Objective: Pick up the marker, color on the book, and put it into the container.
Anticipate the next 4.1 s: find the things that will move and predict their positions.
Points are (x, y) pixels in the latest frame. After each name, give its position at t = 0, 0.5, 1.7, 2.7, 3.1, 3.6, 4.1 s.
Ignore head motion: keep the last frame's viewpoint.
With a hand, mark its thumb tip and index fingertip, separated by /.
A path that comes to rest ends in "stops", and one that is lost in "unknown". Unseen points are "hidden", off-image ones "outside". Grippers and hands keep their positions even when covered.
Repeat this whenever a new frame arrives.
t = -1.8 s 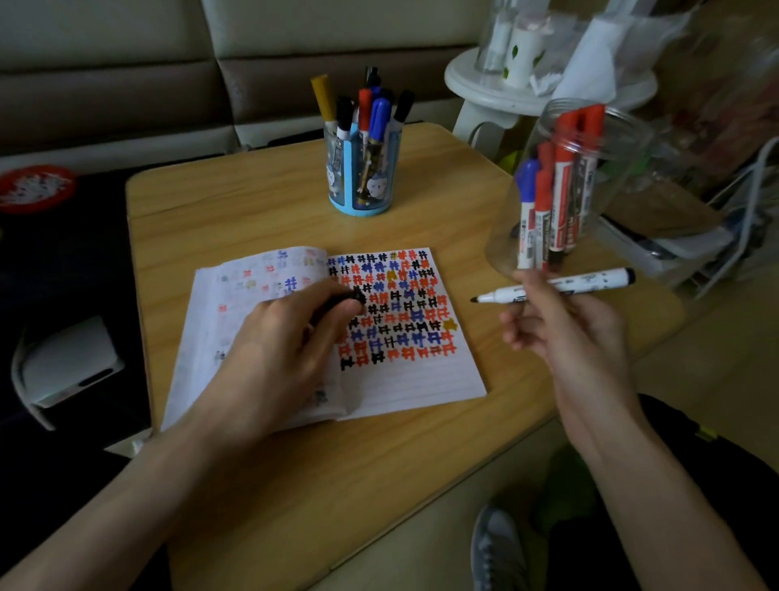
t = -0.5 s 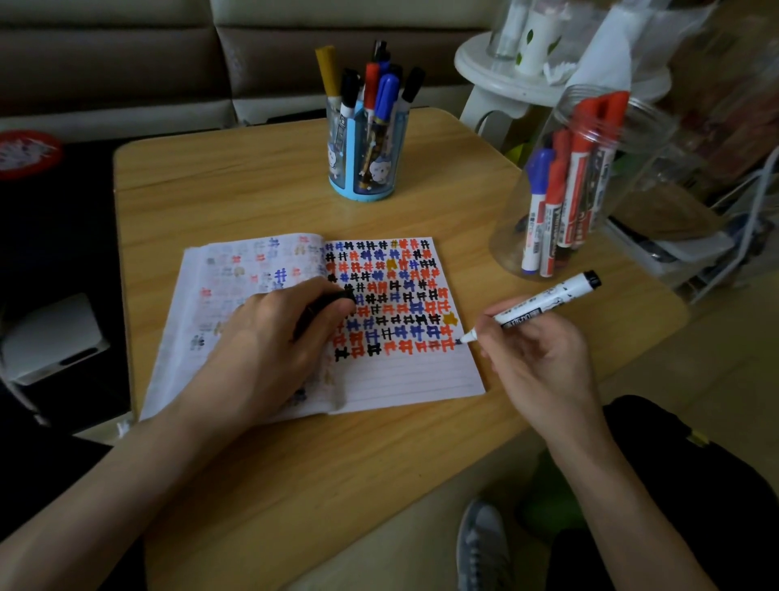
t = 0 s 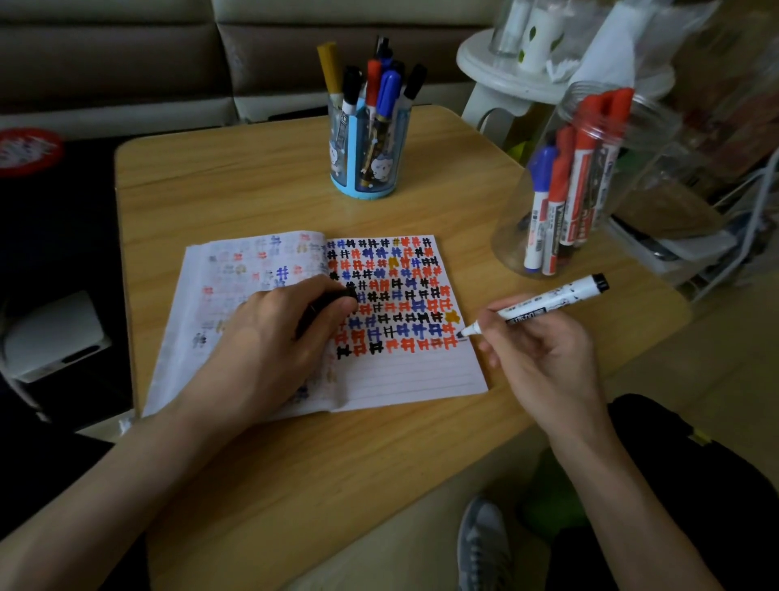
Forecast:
white marker with black end: (536, 306) (540, 305) (542, 304) (466, 305) (465, 307) (458, 308) (525, 301)
black marker cap: (332, 300) (333, 301) (339, 302) (368, 311) (368, 312) (365, 313) (441, 324)
left hand: (353, 291)/(355, 292) (352, 294)/(354, 292) (358, 300)/(358, 292) (384, 317)/(386, 298) (380, 313)/(399, 299) (375, 314)/(394, 299) (447, 350)/(455, 302)
right hand: (480, 319)/(484, 319) (487, 321)/(487, 322) (491, 318)/(490, 320) (434, 310)/(415, 299) (428, 311)/(406, 304) (422, 313)/(403, 307) (530, 295)/(510, 288)

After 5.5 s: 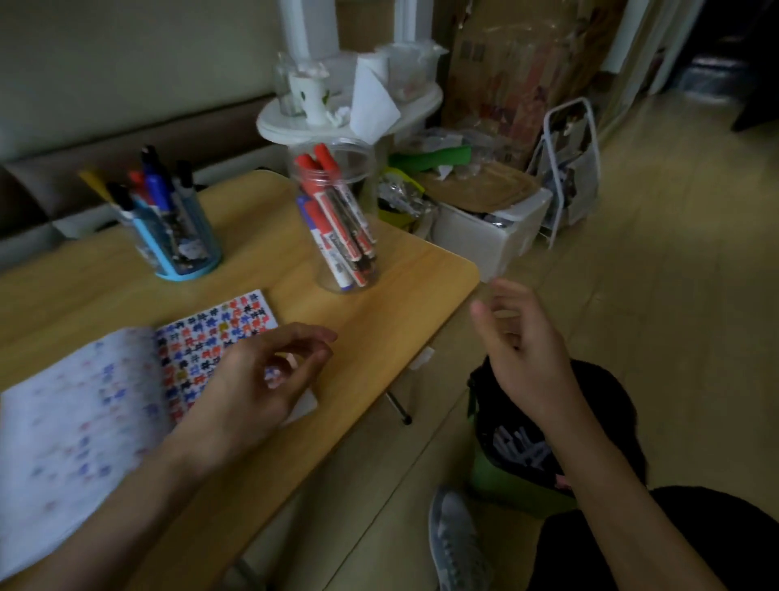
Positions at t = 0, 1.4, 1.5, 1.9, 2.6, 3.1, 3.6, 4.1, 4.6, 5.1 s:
clear plastic jar of markers: (337, 219) (264, 194) (235, 191) (137, 245) (141, 281) (139, 276) (141, 275) (161, 239) (212, 209) (197, 209)
left hand: (320, 357)/(335, 336) (182, 313)/(161, 265) (182, 312)/(137, 246) (189, 330)/(115, 258) (201, 358)/(139, 283) (201, 353)/(136, 273) (204, 350)/(140, 275) (207, 335)/(134, 248) (192, 324)/(131, 246) (197, 328)/(169, 274)
right hand: (475, 307)/(481, 287) (235, 249)/(295, 185) (205, 253)/(264, 181) (102, 312)/(178, 163) (67, 278)/(109, 230) (72, 300)/(118, 254) (91, 294)/(137, 237) (137, 279)/(190, 133) (180, 223)/(242, 136) (202, 243)/(233, 187)

